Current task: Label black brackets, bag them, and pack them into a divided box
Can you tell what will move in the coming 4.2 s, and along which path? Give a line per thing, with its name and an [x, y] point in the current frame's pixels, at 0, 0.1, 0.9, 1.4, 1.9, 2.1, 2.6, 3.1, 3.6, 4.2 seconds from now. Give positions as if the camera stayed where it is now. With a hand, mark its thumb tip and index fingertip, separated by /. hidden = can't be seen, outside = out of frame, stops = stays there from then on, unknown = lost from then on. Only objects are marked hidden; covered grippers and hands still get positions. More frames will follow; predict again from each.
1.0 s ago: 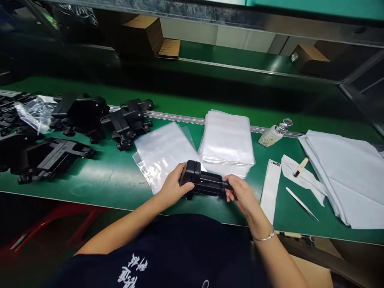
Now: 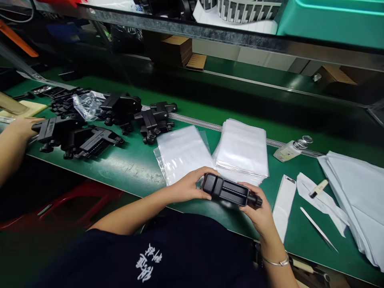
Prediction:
black plastic bracket: [229, 192] [227, 192] [212, 187] [203, 180] [212, 188] [207, 183] [211, 185] [212, 180] [209, 177] [209, 177]
left hand: [215, 199]/[218, 175] [211, 197]/[217, 176] [201, 196]/[203, 175] [193, 178]/[194, 164] [200, 186]/[198, 167] [197, 172]/[197, 164] [200, 169]/[201, 166] [198, 165]/[200, 163] [194, 161]/[201, 161] [195, 164]/[199, 159]
right hand: [239, 203]/[242, 187] [238, 203]/[242, 187] [227, 200]/[229, 185] [234, 186]/[229, 187] [239, 183]/[230, 193] [234, 196]/[232, 186] [236, 189]/[235, 185] [233, 185]/[230, 192] [232, 182]/[228, 187] [234, 181]/[226, 190]

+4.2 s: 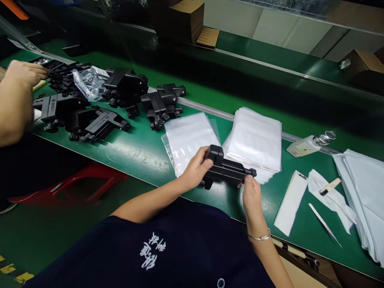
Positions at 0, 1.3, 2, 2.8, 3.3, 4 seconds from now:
black plastic bracket: [225, 170] [247, 184] [224, 176] [211, 174] [221, 174] [221, 174]
white strip of barcode labels: [291, 202] [291, 202] [291, 202] [291, 202] [284, 192] [272, 215]
small barcode sticker: hidden hidden hidden hidden [300, 181] [291, 196]
left hand: [211, 156]/[213, 150] [224, 192]/[235, 160] [210, 157]/[219, 169] [212, 159]/[208, 150] [259, 179]/[259, 170] [295, 202]/[279, 201]
right hand: [249, 176]/[237, 183] [259, 193]/[256, 177] [237, 185]/[241, 179] [314, 191]/[309, 192] [296, 189]/[291, 191] [300, 201]/[290, 210]

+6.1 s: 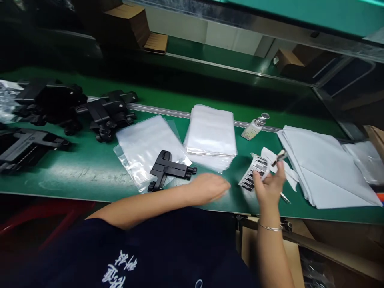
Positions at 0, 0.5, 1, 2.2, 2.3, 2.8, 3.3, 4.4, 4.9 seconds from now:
black plastic bracket: [169, 169] [171, 171] [177, 174] [177, 172] [179, 172] [186, 173] [186, 164] [207, 182] hidden
small barcode sticker: [280, 155] [264, 154] [187, 177] [185, 177] [184, 177] [186, 173] [188, 170] hidden hidden
clear plastic bag: hidden hidden [139, 157] [139, 157] [139, 157] [139, 157] [145, 165] [164, 175] [158, 154]
left hand: [225, 191]/[226, 187] [165, 161]/[172, 153] [176, 168]/[182, 160] [177, 183]/[185, 180] [177, 185]/[184, 181] [187, 190]/[190, 185] [160, 167]/[164, 160] [192, 191]/[196, 181] [191, 176]/[194, 163]
right hand: [254, 173]/[277, 160] [254, 166]/[260, 160] [188, 171]/[192, 178] [188, 171]/[191, 176] [191, 175]/[189, 168] [197, 178]/[191, 165] [206, 178]/[190, 176] [226, 182]/[216, 175] unknown

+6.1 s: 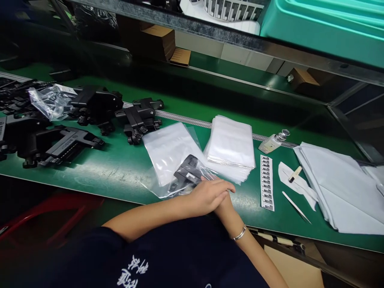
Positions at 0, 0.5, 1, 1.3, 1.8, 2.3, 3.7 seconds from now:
black plastic bracket: [191, 174] [190, 178] [205, 210] [213, 196] outside outside outside
clear plastic bag: [181, 170] [203, 179] [213, 209] [220, 187] outside outside outside
left hand: [223, 190]/[232, 191] [250, 207]/[262, 212] [193, 212]/[207, 203] [204, 195]/[212, 160] [289, 274]/[332, 252] [271, 267]/[293, 281] [276, 276]/[295, 286]
right hand: [206, 189]/[199, 181] [204, 186]/[198, 177] [220, 208]/[218, 190] [230, 208]/[235, 180] outside/[305, 285] outside outside

